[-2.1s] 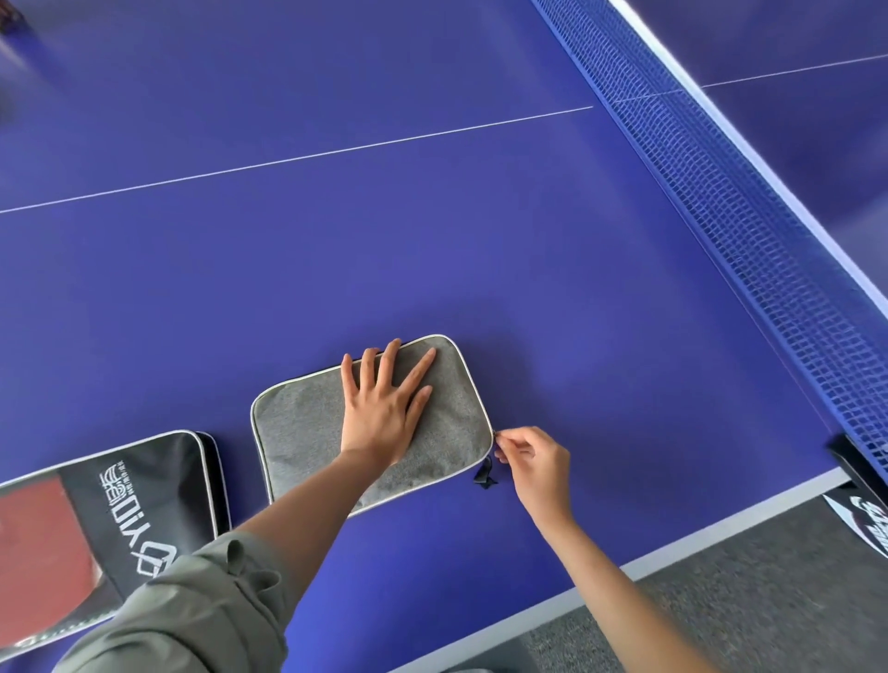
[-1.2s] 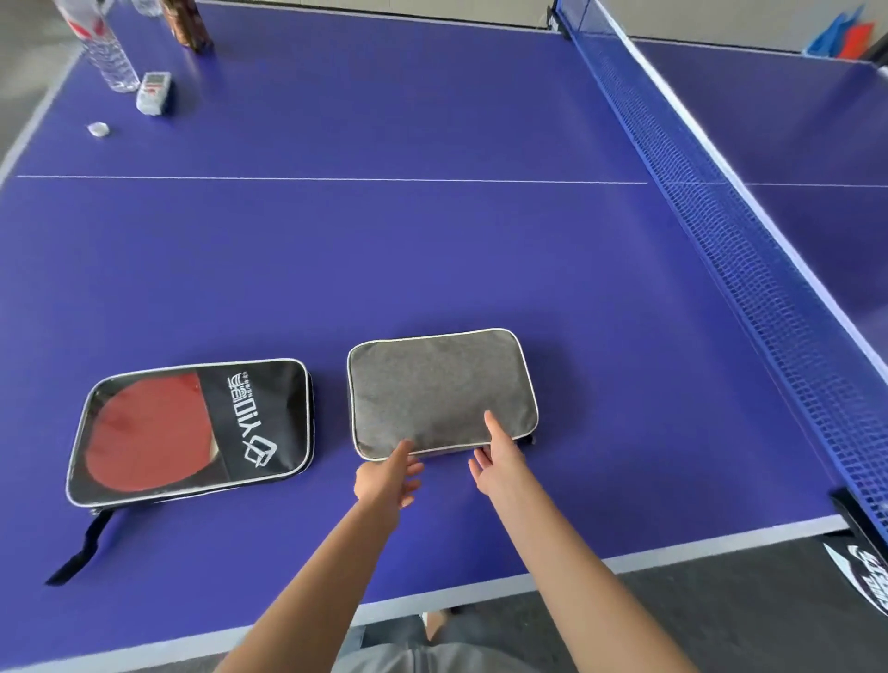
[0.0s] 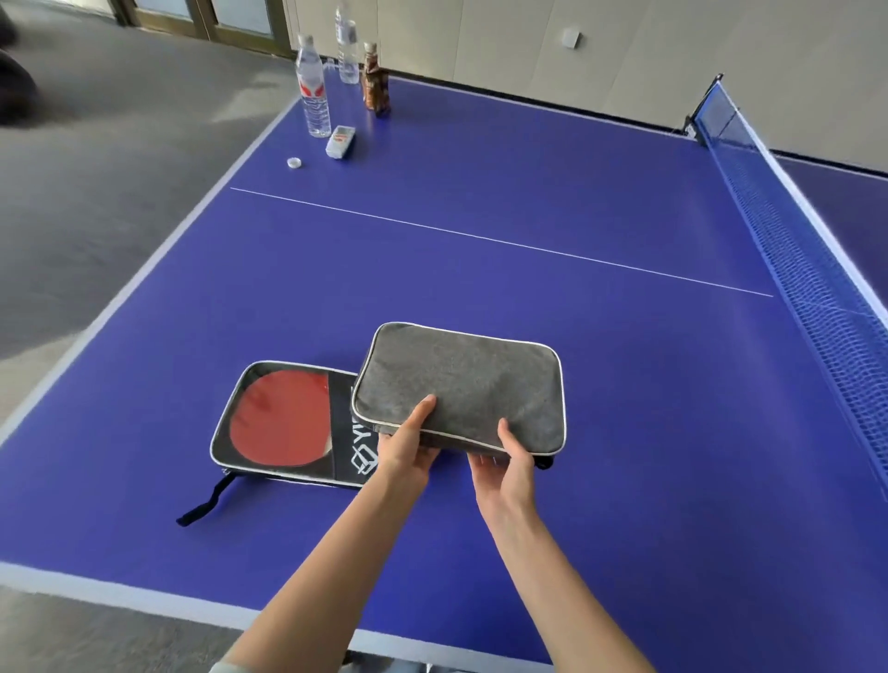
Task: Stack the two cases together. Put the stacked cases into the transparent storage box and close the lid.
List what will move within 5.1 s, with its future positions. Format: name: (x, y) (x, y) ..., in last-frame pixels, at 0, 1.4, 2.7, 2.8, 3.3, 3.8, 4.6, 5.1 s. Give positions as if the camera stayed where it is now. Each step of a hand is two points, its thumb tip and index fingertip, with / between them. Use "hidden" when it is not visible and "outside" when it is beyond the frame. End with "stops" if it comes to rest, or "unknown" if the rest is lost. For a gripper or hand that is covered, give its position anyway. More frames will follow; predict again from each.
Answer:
gray zippered racket case: (462, 389) (318, 410) (334, 393) (358, 401) outside outside outside outside
black racket case with clear window: (314, 423) (314, 423) (329, 454) (348, 462) outside outside outside outside
left hand: (440, 397)/(422, 401) (282, 433)/(279, 481) (299, 394)/(310, 404) (321, 402)/(331, 411) outside outside outside outside
right hand: (492, 419)/(491, 406) (336, 452)/(359, 474) (360, 423)/(366, 437) (384, 436)/(391, 449) outside outside unknown

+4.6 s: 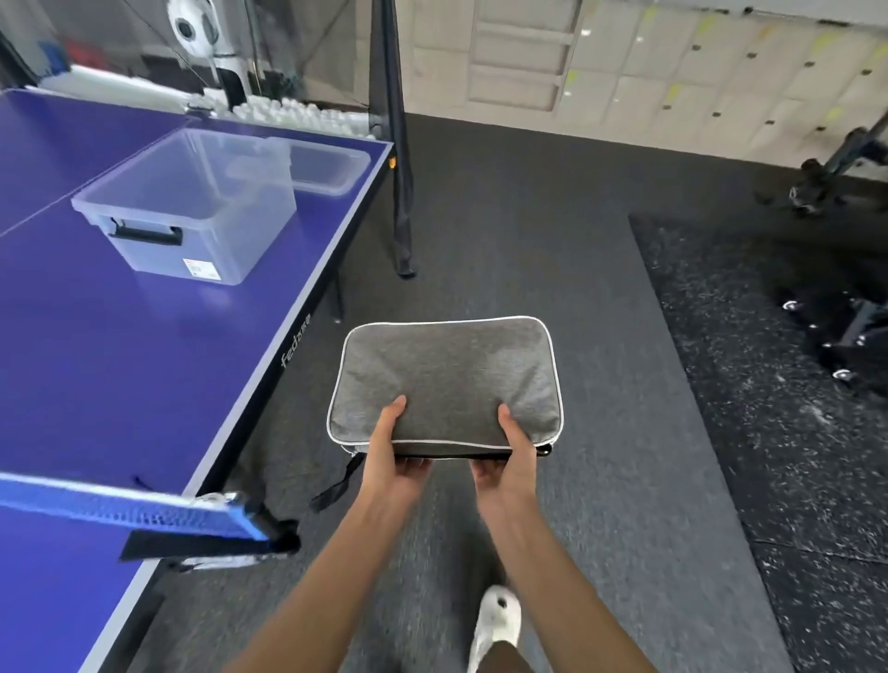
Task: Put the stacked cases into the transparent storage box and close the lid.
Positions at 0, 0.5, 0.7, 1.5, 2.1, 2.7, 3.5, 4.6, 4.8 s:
gray zippered racket case: (445, 383) (424, 227) (388, 184) (225, 113) (204, 181) (200, 203) (204, 207) (201, 209) (200, 202)
black racket case with clear window: (447, 451) (439, 264) (406, 219) (256, 138) (235, 187) (236, 208) (242, 214) hidden hidden
left hand: (414, 399)/(416, 404) (407, 233)/(410, 241) (374, 190)/(373, 202) (216, 121)/(219, 131) (197, 173)/(205, 182) (214, 196)/(213, 198) (233, 240)/(161, 218) (194, 213)/(143, 219) (213, 199)/(177, 194)
right hand: (489, 411)/(494, 409) (458, 232)/(458, 239) (422, 189)/(421, 196) (256, 109)/(255, 121) (219, 173)/(221, 186) (228, 193)/(241, 207) (233, 196)/(225, 186) (198, 187)/(193, 170) (205, 199)/(182, 181)

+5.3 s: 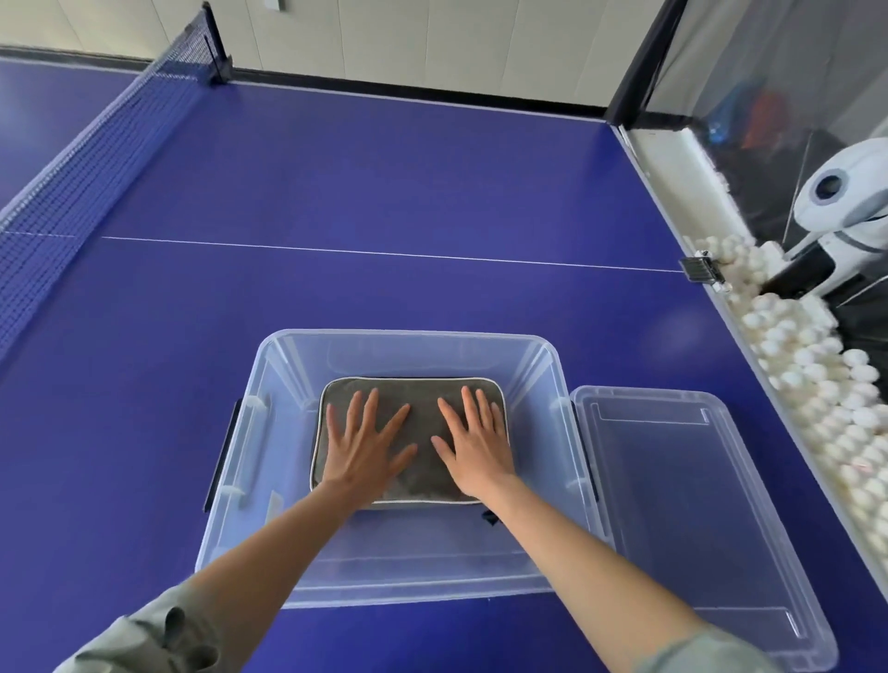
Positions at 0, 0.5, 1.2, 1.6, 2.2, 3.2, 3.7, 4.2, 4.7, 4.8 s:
transparent storage box lid: (684, 508) (684, 508) (684, 508) (684, 513) (724, 417) (452, 456) (451, 462) (454, 467) (437, 470) (430, 470)
left hand: (413, 443)/(408, 398) (552, 404)/(552, 361) (633, 522)/(608, 483) (634, 513)/(608, 486) (689, 412)/(609, 387) (445, 495)/(359, 579) (441, 491)/(354, 598) (439, 507)/(359, 568) (390, 454)/(331, 438) (388, 451)/(334, 429)
right hand: (434, 433)/(445, 392) (587, 396)/(596, 358) (737, 518)/(755, 485) (735, 502)/(744, 484) (748, 370)/(783, 340) (421, 375)/(406, 307) (412, 380)/(398, 314) (406, 385)/(396, 321) (395, 399)/(384, 355) (397, 399)/(387, 357)

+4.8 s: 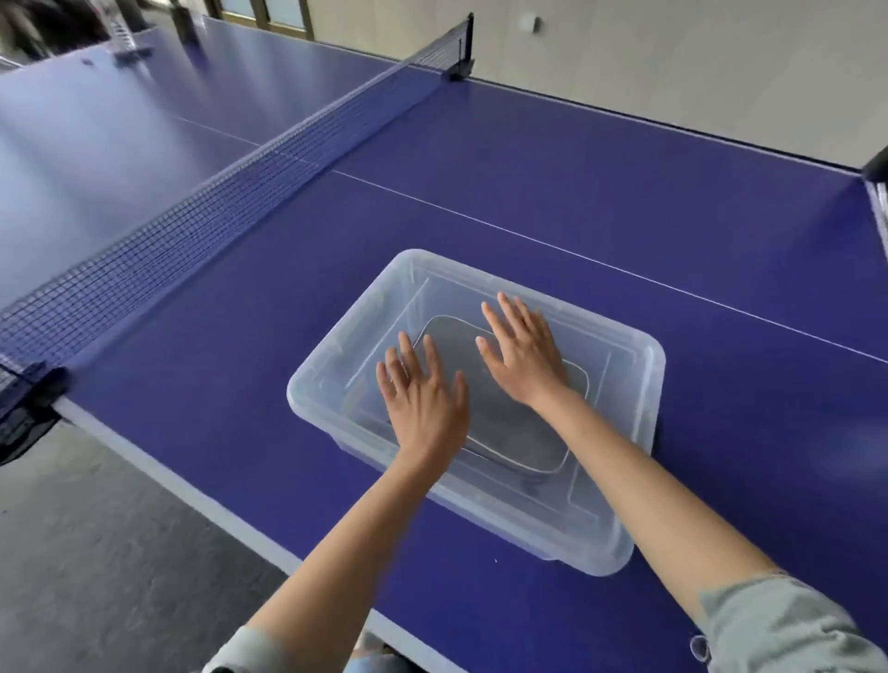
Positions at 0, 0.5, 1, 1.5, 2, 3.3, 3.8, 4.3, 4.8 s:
transparent storage box lid: (484, 395) (467, 379) (467, 377) stops
left hand: (457, 369)/(422, 334) (439, 362)/(452, 327) (380, 318)/(362, 284) (380, 318)/(350, 320) (375, 315)/(344, 321) (505, 365)/(511, 321) stops
right hand: (483, 336)/(489, 300) (454, 354)/(483, 319) (455, 353)/(482, 319) (454, 353)/(481, 318) (453, 352)/(481, 318) (580, 392)/(608, 358) (622, 418)/(642, 456) (633, 421)/(641, 449) (633, 437)/(674, 416)

